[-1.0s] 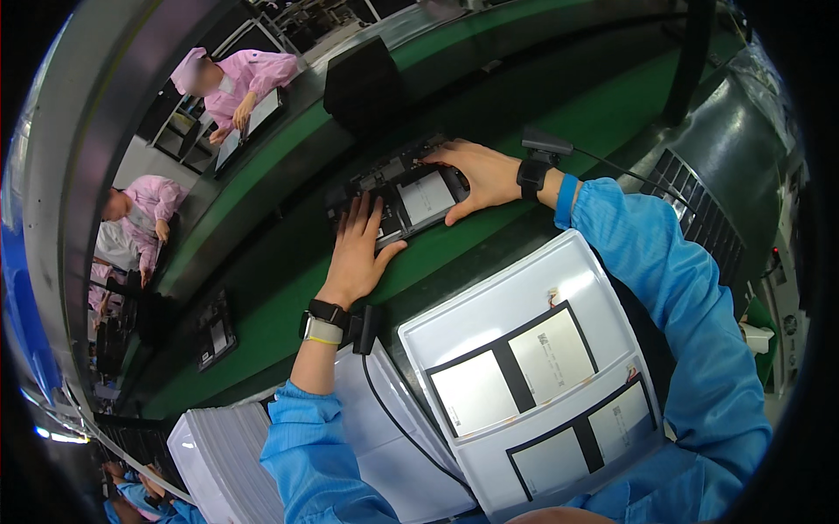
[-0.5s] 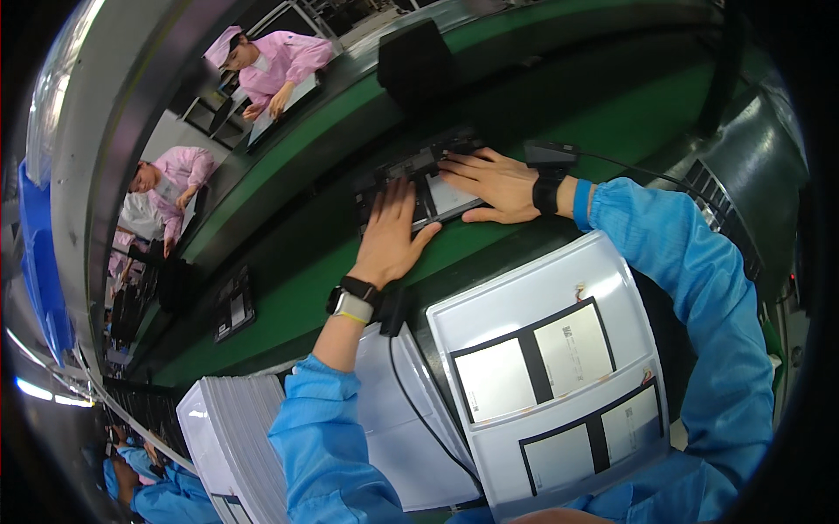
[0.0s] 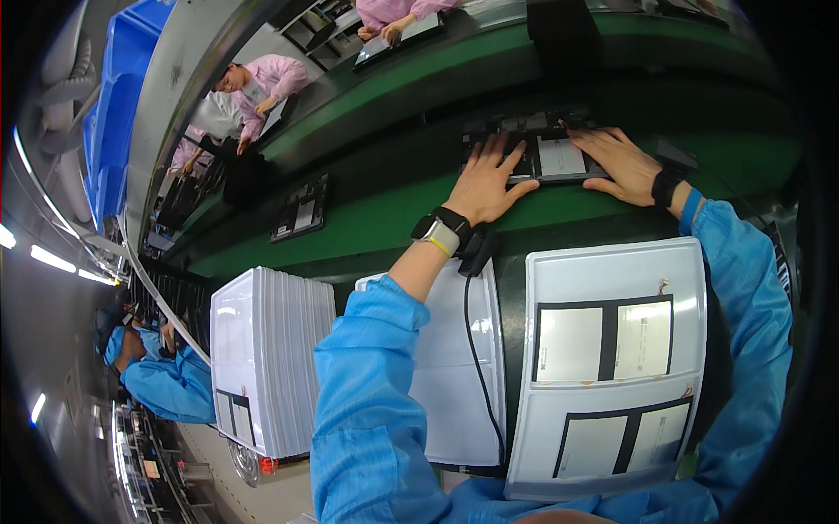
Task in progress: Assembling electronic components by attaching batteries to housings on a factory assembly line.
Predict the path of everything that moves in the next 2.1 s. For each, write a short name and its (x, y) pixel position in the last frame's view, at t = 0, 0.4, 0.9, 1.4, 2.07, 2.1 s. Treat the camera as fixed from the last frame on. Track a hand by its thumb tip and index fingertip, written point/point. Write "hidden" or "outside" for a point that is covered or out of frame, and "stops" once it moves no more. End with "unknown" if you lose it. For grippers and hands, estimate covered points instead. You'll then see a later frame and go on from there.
black tablet housing with battery: (535, 149) (536, 150) (531, 153) (528, 182) stops
empty white plastic tray: (443, 364) (443, 364) (443, 364) (430, 365) (423, 383) (423, 382)
left hand: (534, 185)/(518, 139) (522, 181)/(507, 137) (494, 176)/(478, 144) (424, 368)/(419, 360) (400, 385)/(399, 379) (401, 384)/(400, 379)
right hand: (586, 183)/(575, 138) (588, 160)/(576, 132) (651, 156)/(661, 185) (638, 158)/(653, 182) stops

